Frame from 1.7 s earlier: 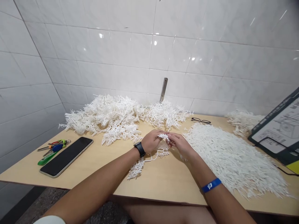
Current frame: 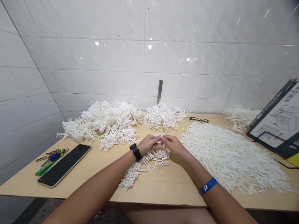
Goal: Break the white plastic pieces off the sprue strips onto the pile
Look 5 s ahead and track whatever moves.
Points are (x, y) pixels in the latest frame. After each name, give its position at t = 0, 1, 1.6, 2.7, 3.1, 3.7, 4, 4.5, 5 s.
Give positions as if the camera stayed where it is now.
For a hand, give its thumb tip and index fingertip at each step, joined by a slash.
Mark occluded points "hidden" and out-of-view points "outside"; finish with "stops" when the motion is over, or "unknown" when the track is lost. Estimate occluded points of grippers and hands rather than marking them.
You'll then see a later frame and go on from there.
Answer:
left hand: (162, 136)/(154, 149) (168, 140)/(162, 150) (167, 139)/(165, 147) (164, 138)/(163, 149) (166, 141)/(160, 152) (167, 141)/(167, 150) (165, 138)/(167, 143) (163, 142)/(159, 151) (167, 139)/(160, 149)

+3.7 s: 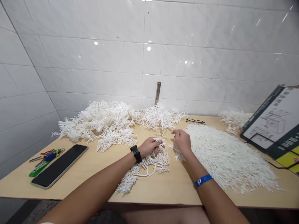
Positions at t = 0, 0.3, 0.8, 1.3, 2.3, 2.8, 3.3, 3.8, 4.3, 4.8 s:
left hand: (165, 142)/(164, 151) (162, 139)/(164, 144) (160, 143)/(157, 152) (165, 140)/(157, 149) (161, 139)/(157, 149) (164, 142)/(157, 151) (164, 143)/(155, 154) (162, 140)/(156, 151) (164, 143)/(158, 152) (159, 138)/(158, 145)
right hand: (178, 130)/(173, 134) (179, 138)/(173, 131) (158, 139)/(155, 132) (162, 134)/(159, 139) (169, 133)/(166, 134) (160, 137)/(159, 143) (183, 130)/(180, 132) (162, 136)/(158, 133) (165, 132)/(164, 140) (178, 137)/(173, 131)

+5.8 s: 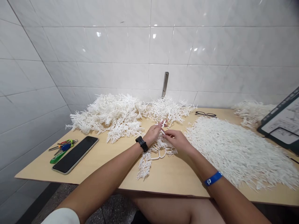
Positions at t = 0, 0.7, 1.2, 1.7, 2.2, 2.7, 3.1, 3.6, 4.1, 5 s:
white plastic sprue strip: (156, 150) (159, 146) (158, 148) (159, 148) (153, 150) (155, 152) (158, 153) (153, 153) (156, 153) (152, 145)
left hand: (162, 122)/(167, 123) (158, 121)/(161, 123) (159, 121)/(162, 122) (166, 129)/(168, 130) (160, 131)/(159, 134) (165, 131)/(165, 134) (169, 128)/(162, 134) (165, 126)/(159, 132) (167, 129)/(164, 133) (148, 118)/(148, 124)
right hand: (163, 135)/(163, 139) (167, 133)/(167, 135) (165, 132)/(165, 136) (166, 130)/(166, 131) (166, 130)/(165, 138) (167, 129)/(167, 138) (171, 127)/(176, 137) (191, 123)/(187, 128) (171, 128)/(167, 127) (168, 133)/(166, 138)

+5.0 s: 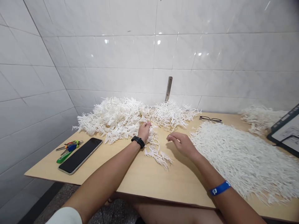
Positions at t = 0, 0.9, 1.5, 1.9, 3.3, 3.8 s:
white plastic sprue strip: (155, 149) (160, 156) (161, 158) (162, 158) (166, 156) (174, 161)
left hand: (151, 121)/(151, 128) (163, 126)/(160, 134) (167, 131)/(165, 137) (166, 128)/(166, 135) (166, 127)/(167, 131) (172, 136)/(174, 135)
right hand: (171, 137)/(169, 142) (212, 124)/(207, 124) (176, 130)/(176, 136) (168, 135)/(169, 144) (170, 134)/(169, 134) (170, 134)/(166, 136)

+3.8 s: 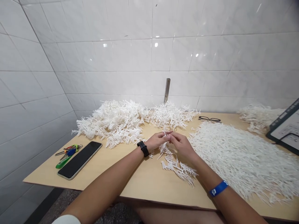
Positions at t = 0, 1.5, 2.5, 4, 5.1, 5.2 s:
white plastic sprue strip: (174, 162) (173, 160) (166, 160) (167, 166) (160, 161) (160, 162)
left hand: (171, 137)/(174, 137) (169, 133)/(170, 130) (164, 127)/(168, 130) (171, 137)/(175, 131) (162, 128)/(167, 132) (164, 128)/(169, 133)
right hand: (169, 135)/(165, 138) (172, 133)/(170, 139) (175, 132)/(177, 140) (169, 141)/(166, 142) (173, 138)/(175, 143) (179, 136)/(180, 140)

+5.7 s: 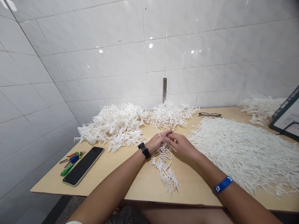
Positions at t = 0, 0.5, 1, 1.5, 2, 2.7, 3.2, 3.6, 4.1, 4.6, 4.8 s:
white plastic sprue strip: (164, 165) (161, 158) (163, 161) (166, 164) (168, 167) (168, 164) (171, 167) (170, 165) (167, 154) (172, 155) (172, 154)
left hand: (168, 133)/(173, 131) (157, 125)/(164, 127) (158, 125)/(168, 127) (164, 128)/(173, 132) (173, 138)/(168, 141) (168, 131)/(166, 139) (170, 134)/(175, 135) (168, 130)/(172, 136) (154, 122)/(161, 128) (162, 127)/(169, 129) (166, 130)/(173, 131)
right hand: (166, 139)/(165, 142) (171, 136)/(171, 142) (174, 134)/(171, 135) (166, 138)/(168, 143) (171, 131)/(176, 143) (166, 138)/(170, 146) (166, 138)/(168, 144) (164, 138)/(168, 148) (174, 135)/(175, 141) (177, 131)/(175, 132) (167, 136)/(165, 138)

